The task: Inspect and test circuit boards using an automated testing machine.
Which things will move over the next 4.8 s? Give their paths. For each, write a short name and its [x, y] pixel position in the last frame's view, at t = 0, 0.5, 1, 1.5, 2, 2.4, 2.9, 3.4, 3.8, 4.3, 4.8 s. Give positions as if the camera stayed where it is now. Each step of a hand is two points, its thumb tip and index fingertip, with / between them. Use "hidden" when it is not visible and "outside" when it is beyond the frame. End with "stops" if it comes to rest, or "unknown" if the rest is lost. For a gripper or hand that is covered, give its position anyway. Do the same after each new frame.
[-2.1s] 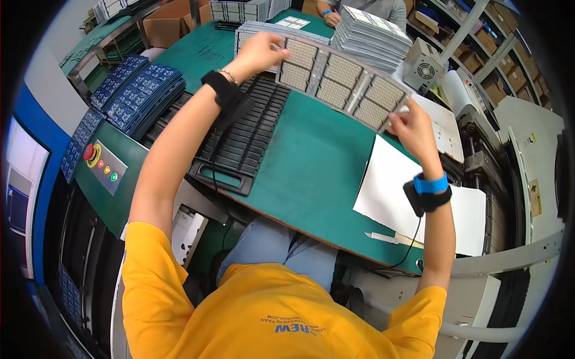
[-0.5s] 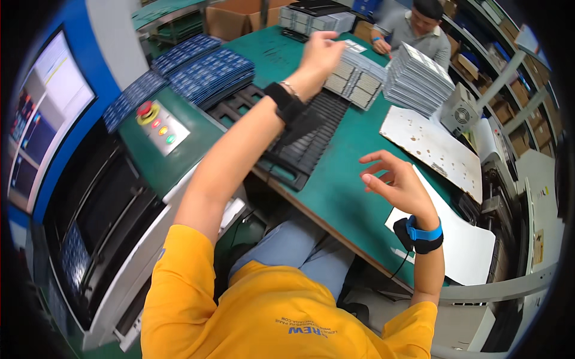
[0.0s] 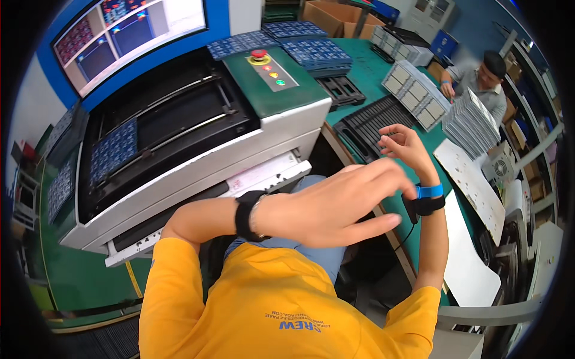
blue circuit board: [114, 150] [114, 150] [114, 150] [150, 134] [165, 128] [123, 120] [137, 235] [159, 234] [164, 230] [176, 229] [190, 212]
blue circuit board: [316, 52] [316, 52] [316, 52] [322, 54] [344, 36] [268, 17] [136, 136] [139, 138] [116, 155] [105, 155] [105, 155]
left hand: [393, 221]/[409, 194] [175, 202]/[175, 176] [117, 172]/[102, 155] [140, 150]/[134, 139] [135, 141]/[125, 147] [91, 137]/[94, 146] [98, 260]/[104, 266] [120, 255]/[126, 262] [123, 251]/[130, 258] [129, 240]/[135, 246] [141, 232]/[148, 239]
right hand: [383, 138]/[382, 133] [344, 106]/[344, 102] [350, 64]/[356, 59] [339, 56]/[355, 60] [379, 34]/[378, 32] [322, 31]/[315, 8] [159, 119]/[153, 107] [163, 125]/[158, 115] [134, 139]/[135, 120] [246, 103]/[250, 82] [261, 107]/[260, 89]

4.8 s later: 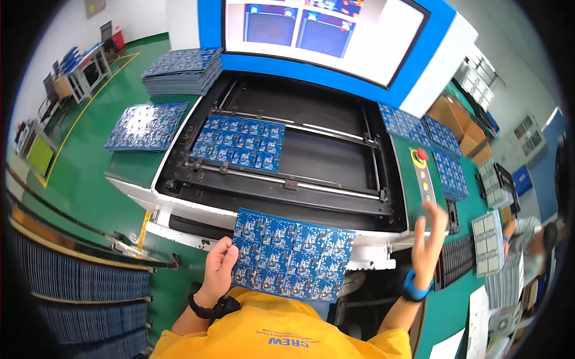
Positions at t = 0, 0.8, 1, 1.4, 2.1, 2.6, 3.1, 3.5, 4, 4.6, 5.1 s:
blue circuit board: [292, 256] [322, 273] [320, 273] [335, 262] [335, 269] [335, 269] [334, 270] [335, 269] [335, 273] [301, 291] [276, 286]
white sliding tray with black keyboard: [265, 244] [236, 260] [237, 266] [256, 265] [272, 273] stops
left hand: [234, 247]/[236, 256] [209, 267]/[207, 264] [210, 272]/[208, 270] [196, 264]/[184, 258] [195, 264]/[185, 257] [197, 265]/[187, 258] [197, 267]/[188, 258] [197, 266]/[189, 258] [213, 272]/[207, 263] [258, 280]/[266, 274] [234, 284]/[236, 274]
right hand: [420, 221]/[426, 204] [363, 285]/[365, 271] [360, 286]/[363, 271] [370, 279]/[373, 265] [370, 284]/[369, 267] [369, 284]/[370, 267] [369, 284]/[369, 268] [369, 284]/[369, 268] [369, 286]/[369, 271] [336, 300]/[337, 282] [344, 277]/[347, 275]

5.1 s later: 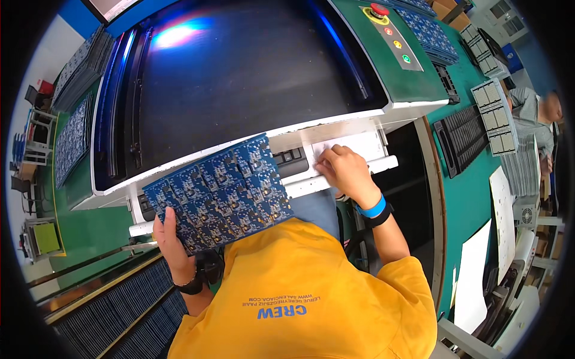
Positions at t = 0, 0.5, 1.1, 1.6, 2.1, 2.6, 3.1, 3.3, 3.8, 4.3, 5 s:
blue circuit board: [220, 195] [227, 197] [245, 192] [285, 197] [287, 198] [274, 195] [236, 145] [137, 140] [70, 141] [62, 143] [62, 143]
pink pen: hidden [333, 141] [346, 159] [356, 200] [350, 204] [389, 192] [364, 204] [354, 195] [365, 179] [321, 167] [339, 182]
left hand: [167, 209]/[171, 196] [169, 211]/[172, 197] [189, 204]/[198, 193] [241, 209]/[251, 193] [247, 217]/[258, 204] [213, 202]/[226, 184] [213, 224]/[223, 205] [103, 193]/[113, 193] [54, 169]/[64, 174] [89, 192]/[124, 209] [227, 148]/[254, 163]
right hand: [322, 165]/[325, 161] [325, 168]/[324, 157] [359, 171]/[362, 168] [336, 172]/[348, 175] [336, 168]/[350, 179] [371, 169]/[384, 176] [336, 164]/[354, 171] [340, 167]/[351, 169] [361, 167]/[363, 152] [314, 187]/[309, 161] [247, 238]/[245, 210]

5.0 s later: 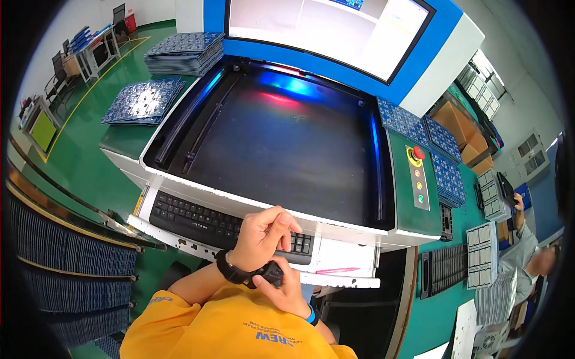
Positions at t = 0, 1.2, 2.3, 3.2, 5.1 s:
left hand: [286, 214]/[294, 232] [273, 237]/[286, 246] [253, 209]/[269, 214] [257, 199]/[269, 205] [241, 130]/[235, 108]
right hand: [252, 279]/[261, 259] [270, 279]/[282, 260] [253, 282]/[264, 264] [252, 286]/[263, 265] [452, 187]/[458, 197]

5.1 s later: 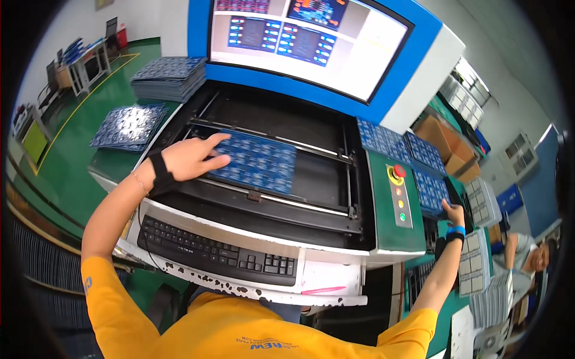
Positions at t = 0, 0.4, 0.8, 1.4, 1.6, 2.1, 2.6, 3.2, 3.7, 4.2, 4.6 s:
blue circuit board: [253, 162] [266, 161] [269, 159] [133, 123] [59, 154] [80, 216] [136, 213] [195, 229] [244, 248] [259, 266] [268, 273]
blue circuit board: [431, 191] [458, 184] [461, 143] [282, 156] [259, 155] [259, 159] [227, 155] [208, 145] stops
left hand: [223, 158]/[218, 134] [227, 151]/[209, 150] [240, 152]/[222, 154] [90, 171]/[88, 167] [67, 211]/[68, 205] [93, 231]/[95, 219] [111, 237]/[108, 227] [148, 236]/[147, 229] [193, 249]/[189, 244] [197, 258]/[192, 245] [175, 256]/[157, 240]
right hand: [441, 200]/[449, 208] [486, 190]/[488, 190] [485, 195]/[487, 168] [329, 168]/[324, 145] [304, 166]/[300, 148] [304, 178]/[301, 160] [272, 173]/[279, 159] [337, 208]/[349, 184] [404, 223]/[409, 215] [290, 293]/[299, 276] [301, 296]/[307, 282]

